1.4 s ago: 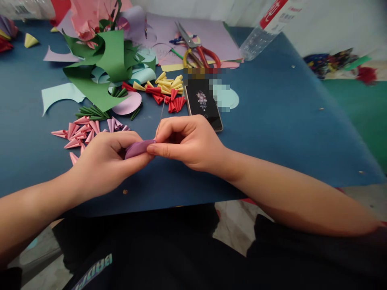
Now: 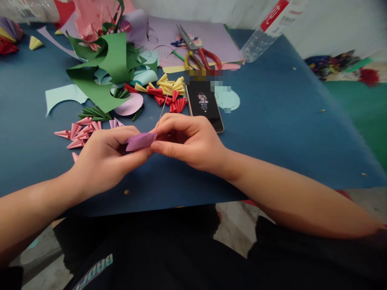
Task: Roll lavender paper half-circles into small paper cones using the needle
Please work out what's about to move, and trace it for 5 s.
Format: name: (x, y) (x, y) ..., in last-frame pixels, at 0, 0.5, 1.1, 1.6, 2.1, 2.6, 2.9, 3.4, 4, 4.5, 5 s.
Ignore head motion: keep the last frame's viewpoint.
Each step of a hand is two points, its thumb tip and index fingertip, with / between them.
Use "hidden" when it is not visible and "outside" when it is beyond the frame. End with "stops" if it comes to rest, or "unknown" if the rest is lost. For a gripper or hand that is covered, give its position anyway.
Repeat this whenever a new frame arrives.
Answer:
lavender paper half-circle: (141, 142) (142, 143) (142, 139) (143, 138) (142, 137) (143, 138) (143, 141) (142, 144) (144, 149) (145, 150) (142, 136)
long thin metal needle: (161, 116) (157, 120) (156, 124) (155, 126) (156, 122) (154, 121) (161, 120) (158, 121) (154, 141) (173, 128) (156, 123)
left hand: (152, 149)/(136, 161) (156, 154)/(141, 162) (157, 153)/(156, 156) (156, 155)/(151, 160) (154, 152)/(145, 159) (155, 155)/(149, 157) (149, 153)/(137, 160) (151, 150)/(139, 161) (146, 151)/(145, 159) (150, 150)/(139, 162) (149, 148)/(139, 151)
right hand: (146, 157)/(151, 145) (144, 159)/(157, 146) (143, 154)/(155, 144) (142, 151)/(157, 145) (141, 147)/(156, 143) (140, 148)/(155, 144) (142, 153)/(152, 147) (143, 151)/(148, 146) (143, 159)/(151, 152) (165, 121)/(171, 132) (152, 145)/(149, 145)

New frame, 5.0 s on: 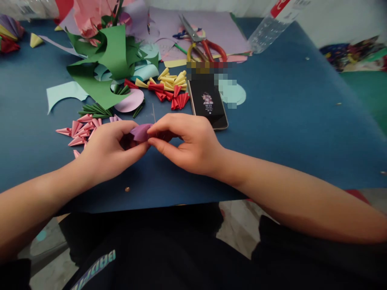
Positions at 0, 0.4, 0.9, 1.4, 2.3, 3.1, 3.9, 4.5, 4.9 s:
lavender paper half-circle: (141, 133) (146, 137) (152, 134) (151, 129) (149, 132) (143, 139) (136, 135) (137, 142) (138, 139)
long thin metal needle: (155, 119) (157, 120) (159, 117) (159, 120) (160, 132) (159, 120) (153, 114) (170, 118) (168, 116)
left hand: (148, 145)/(138, 149) (143, 147)/(143, 155) (152, 144)/(151, 150) (145, 136)/(148, 144) (144, 136)/(147, 126) (149, 136)/(148, 133) (148, 142)/(144, 129) (158, 151)/(145, 138) (156, 145)/(146, 143)
right hand: (151, 142)/(148, 142) (148, 151)/(149, 142) (152, 140)/(152, 138) (145, 140)/(153, 135) (142, 144)/(148, 139) (144, 139)/(150, 127) (150, 129)/(157, 118) (151, 157)/(150, 147) (145, 149)/(152, 145)

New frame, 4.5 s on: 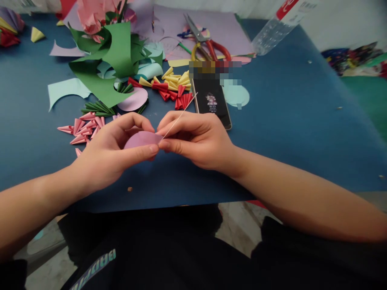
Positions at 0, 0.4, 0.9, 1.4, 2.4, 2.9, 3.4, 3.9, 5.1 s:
long thin metal needle: (178, 118) (176, 115) (177, 115) (172, 109) (171, 118) (177, 120) (177, 122) (174, 122) (169, 114)
left hand: (164, 151)/(150, 137) (161, 144)/(151, 143) (160, 147)/(155, 150) unknown
right hand: (157, 156)/(156, 146) (152, 148)/(157, 145) (154, 149)/(158, 147) (154, 142)/(154, 140) (150, 156)/(157, 149) (158, 162)/(160, 153) (157, 165)/(161, 155) (154, 164)/(161, 153) (155, 147)/(159, 150)

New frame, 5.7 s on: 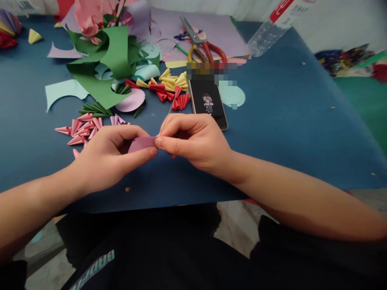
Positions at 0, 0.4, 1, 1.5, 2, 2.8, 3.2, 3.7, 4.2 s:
long thin metal needle: (167, 116) (166, 117) (167, 117) (162, 114) (165, 116) (161, 113) (158, 117) (160, 116) (165, 117)
left hand: (161, 152)/(151, 156) (163, 154)/(150, 155) (160, 153)/(148, 156) (157, 149)/(148, 153) stops
right hand: (148, 153)/(162, 149) (149, 154)/(157, 147) (148, 151)/(157, 148) (150, 144)/(151, 144) (147, 149)/(153, 146) (146, 151)/(151, 144) (145, 152)/(152, 146) (148, 147)/(151, 141) (147, 154)/(156, 148)

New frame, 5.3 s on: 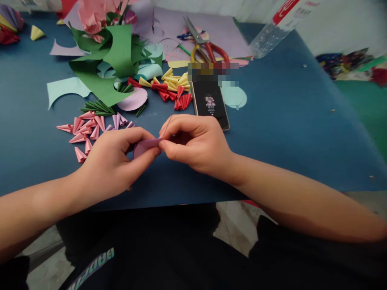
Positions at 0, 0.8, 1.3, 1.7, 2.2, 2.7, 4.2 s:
lavender paper half-circle: (146, 147) (145, 145) (145, 143) (147, 146) (145, 145) (144, 142) (150, 134)
long thin metal needle: (169, 120) (169, 120) (165, 115) (168, 121) (169, 119) (165, 116) (168, 111)
left hand: (159, 149)/(151, 157) (160, 149)/(152, 157) (159, 147)/(150, 157) (152, 148)/(144, 162) (154, 148)/(147, 158) (158, 147)/(150, 153) (163, 149)/(155, 134)
right hand: (156, 148)/(162, 150) (150, 157)/(164, 148) (149, 152)/(157, 144) (150, 156)/(160, 150) (151, 154)/(159, 147) (148, 151)/(157, 143) (148, 139)/(159, 140)

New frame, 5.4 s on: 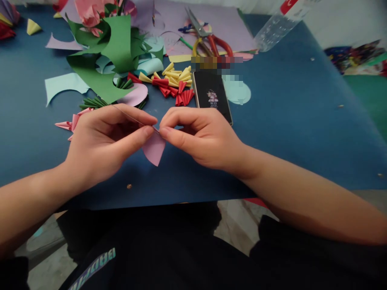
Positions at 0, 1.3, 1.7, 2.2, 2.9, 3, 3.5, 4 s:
lavender paper half-circle: (154, 147) (167, 150) (168, 147) (168, 149) (163, 163) (163, 165) (157, 156) (148, 143)
long thin metal needle: (139, 121) (131, 131) (138, 129) (137, 131) (139, 142) (139, 146) (145, 138) (168, 111)
left hand: (162, 136)/(156, 127) (160, 139)/(148, 124) (160, 142)/(149, 119) (161, 142)/(150, 127) (166, 154)/(151, 126) (168, 157)/(153, 129) (165, 146)/(149, 120) (168, 153)/(160, 127)
right hand: (155, 137)/(161, 142) (153, 139)/(161, 145) (150, 140)/(163, 140) (150, 141)/(162, 141) (162, 150)/(166, 157) (162, 153)/(167, 160) (159, 143)/(160, 149) (156, 143)/(158, 144)

